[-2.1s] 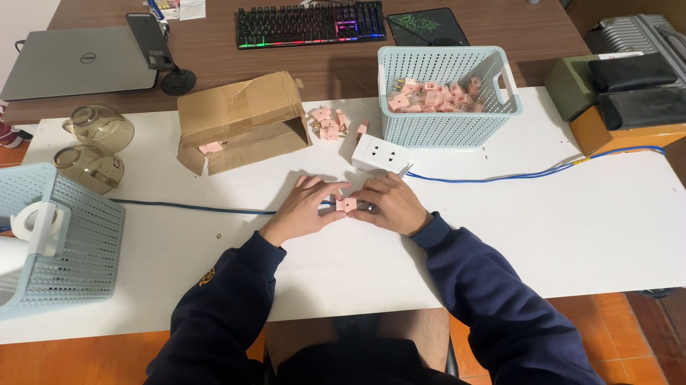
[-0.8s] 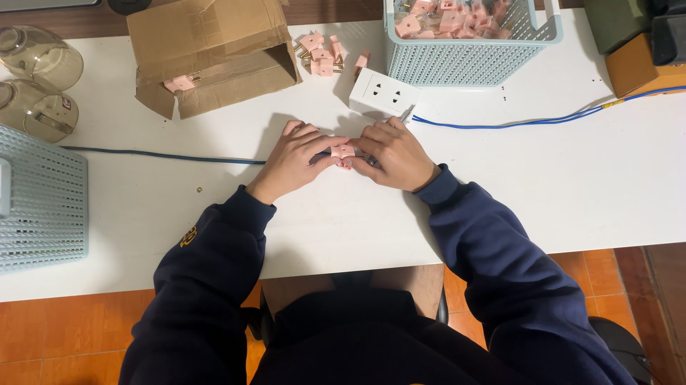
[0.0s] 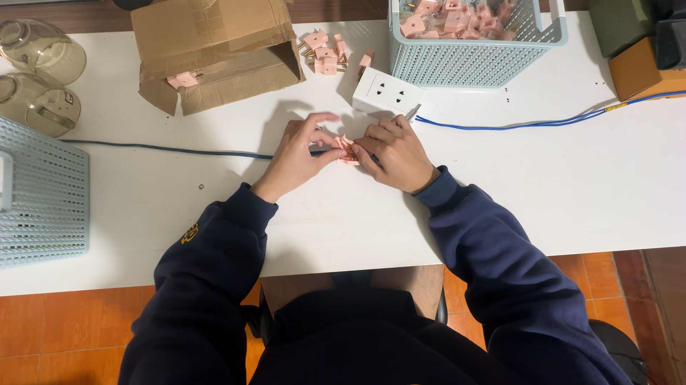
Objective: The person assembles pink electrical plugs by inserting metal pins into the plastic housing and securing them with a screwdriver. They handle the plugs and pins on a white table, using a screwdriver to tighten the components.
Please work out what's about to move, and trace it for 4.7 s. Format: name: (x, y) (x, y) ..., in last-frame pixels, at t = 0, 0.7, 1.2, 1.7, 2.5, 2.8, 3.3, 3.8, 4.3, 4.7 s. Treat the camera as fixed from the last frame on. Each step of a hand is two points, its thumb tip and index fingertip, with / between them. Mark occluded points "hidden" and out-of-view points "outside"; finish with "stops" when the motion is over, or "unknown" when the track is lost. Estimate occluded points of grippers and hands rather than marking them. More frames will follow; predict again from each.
pink plug housing half (pin base): (344, 144) (345, 136) (346, 138) (345, 140) (335, 130) (336, 133) (339, 138) (341, 139) stops
brass plug pin: hidden hidden hidden hidden (349, 127) (349, 132) (353, 135) (353, 138) stops
left hand: (345, 153)/(338, 116) (342, 146)/(343, 129) (342, 149)/(345, 130) (342, 148)/(342, 132) (339, 140)/(340, 124) (337, 143)/(338, 127) (348, 154)/(341, 126) (337, 148)/(342, 123) (337, 147)/(343, 132) (337, 152)/(341, 138)
right hand: (351, 148)/(359, 150) (349, 152)/(358, 140) (348, 147)/(354, 141) (348, 153)/(358, 133) (353, 152)/(360, 148) (353, 160)/(359, 155) (357, 150)/(363, 147) stops

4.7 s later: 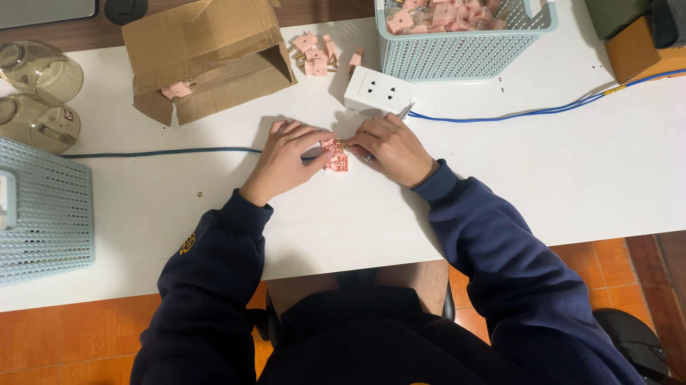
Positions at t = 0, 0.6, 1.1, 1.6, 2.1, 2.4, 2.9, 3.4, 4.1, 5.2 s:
clear-handled screwdriver: (403, 114) (410, 112) (410, 110) (405, 110) (406, 111) (402, 110) (395, 129) (374, 128) (367, 134) (364, 136)
dark blue cable: (193, 150) (191, 151) (191, 149) (189, 149) (187, 150) (185, 146) (181, 147) (180, 145) (186, 143) (185, 146)
right hand: (347, 146)/(353, 145) (354, 150)/(358, 144) (350, 143)/(355, 141) (347, 142)/(350, 141) (346, 148)/(353, 143) (344, 146)/(349, 143) (382, 136)/(385, 96) (372, 136)/(373, 119) (376, 137)/(375, 119) (369, 133)/(370, 119)

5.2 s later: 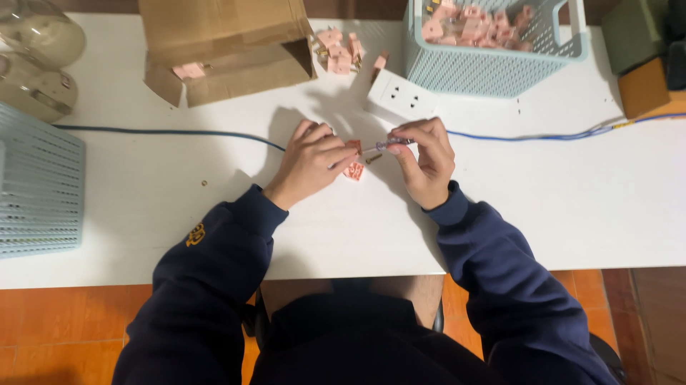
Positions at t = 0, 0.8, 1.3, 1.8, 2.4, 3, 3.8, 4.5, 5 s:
dark blue cable: (197, 133) (189, 139) (192, 140) (194, 140) (200, 133) (212, 129) (215, 126) (201, 116) (199, 116)
brass plug pin: (361, 154) (363, 156) (364, 159) (366, 157) (367, 156) (363, 151) (370, 142) (373, 140) (361, 145)
left hand: (354, 151)/(354, 155) (356, 156)/(354, 159) (358, 158)/(354, 161) (357, 157)/(353, 160) (357, 158)/(354, 160) (356, 152)/(358, 147) (351, 149)/(359, 126) (301, 119)/(320, 102) (350, 153)/(353, 140)
right hand: (394, 142)/(396, 128) (397, 150)/(394, 133) (390, 156)/(390, 138) (397, 152)/(392, 135) (411, 145)/(406, 137) (364, 153)/(368, 148) (371, 145)/(373, 140) (379, 143)/(380, 138) (367, 149)/(365, 145)

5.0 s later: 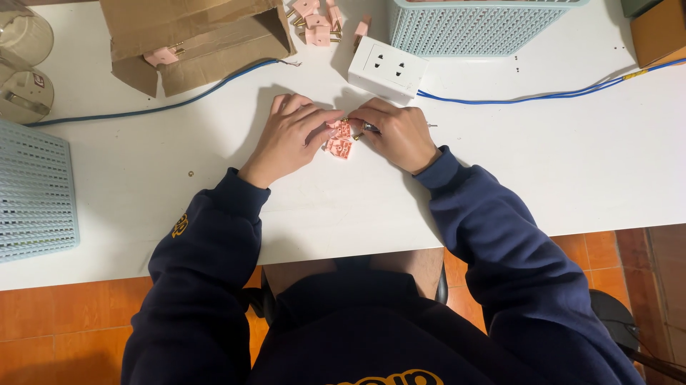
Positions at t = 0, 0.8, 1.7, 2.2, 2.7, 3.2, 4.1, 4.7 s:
clear-handled screwdriver: (373, 127) (372, 129) (379, 130) (373, 128) (371, 129) (371, 130) (375, 130) (368, 151)
left hand: (336, 130)/(339, 116) (336, 131)/(339, 123) (336, 129)/(341, 120) (344, 135)/(341, 128) (337, 127)/(339, 123) (339, 134)/(339, 133) (334, 141)/(341, 128) (337, 159)/(332, 143)
right hand: (353, 124)/(352, 120) (353, 125)/(353, 122) (362, 135)/(368, 128) (351, 130)/(358, 124) (353, 129)/(359, 125) (353, 130)/(357, 127) (353, 130)/(356, 128) (339, 163)/(343, 150)

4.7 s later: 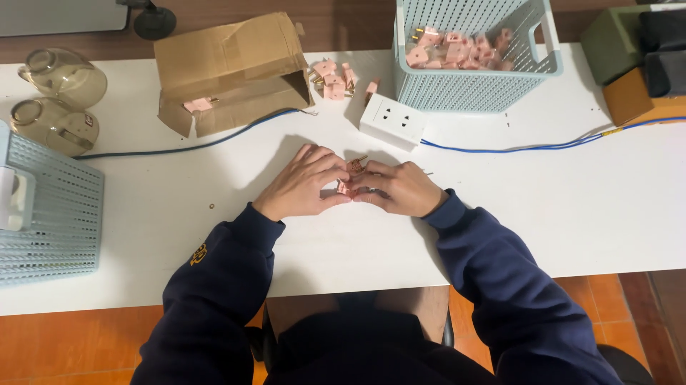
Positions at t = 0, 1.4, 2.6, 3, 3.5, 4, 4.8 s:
pink plug housing half (cover): (345, 187) (357, 182) (356, 170) (355, 166) (351, 166) (351, 164) (325, 164)
clear-handled screwdriver: (377, 190) (384, 185) (398, 174) (399, 176) (399, 176) (394, 170) (394, 176)
left hand: (348, 198)/(344, 183) (354, 192)/(360, 180) (356, 178)/(359, 160) (357, 175)/(360, 159) (355, 174)/(358, 158) (354, 169)/(357, 156) (326, 151)/(329, 143)
right hand: (350, 200)/(354, 189) (361, 184)/(365, 175) (371, 178)/(364, 171) (372, 180)/(364, 172) (370, 180)/(361, 170) (367, 174)/(364, 168) (372, 166)/(373, 159)

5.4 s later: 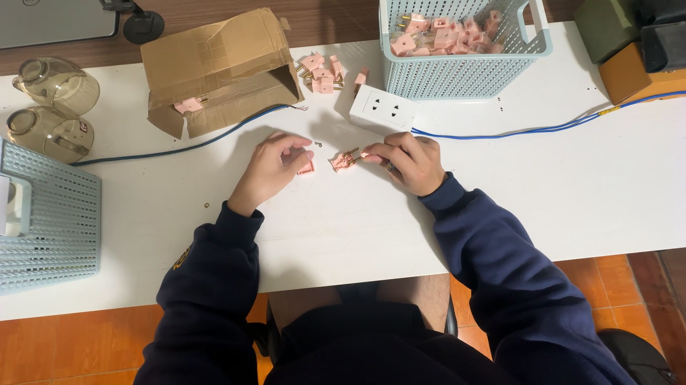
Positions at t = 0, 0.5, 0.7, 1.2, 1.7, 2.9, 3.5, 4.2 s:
pink plug housing half (pin base): (342, 161) (347, 175) (346, 174) (348, 168) (345, 172) (344, 163) stops
clear-handled screwdriver: (392, 167) (389, 175) (390, 174) (385, 176) (375, 179) (371, 161) (385, 127) (374, 137)
left hand: (309, 153)/(311, 145) (351, 184)/(363, 164) (352, 185)/(361, 166) (344, 174)/(355, 159) (340, 167)/(358, 172) (342, 174)/(348, 149) (353, 170)/(351, 159) (351, 170)/(350, 159)
right hand: (368, 156)/(370, 149) (361, 168)/(355, 177) (361, 168)/(356, 175) (361, 165)/(356, 160) (350, 179)/(349, 163) (349, 176)/(351, 149) (387, 125)/(384, 107) (386, 133)/(379, 122)

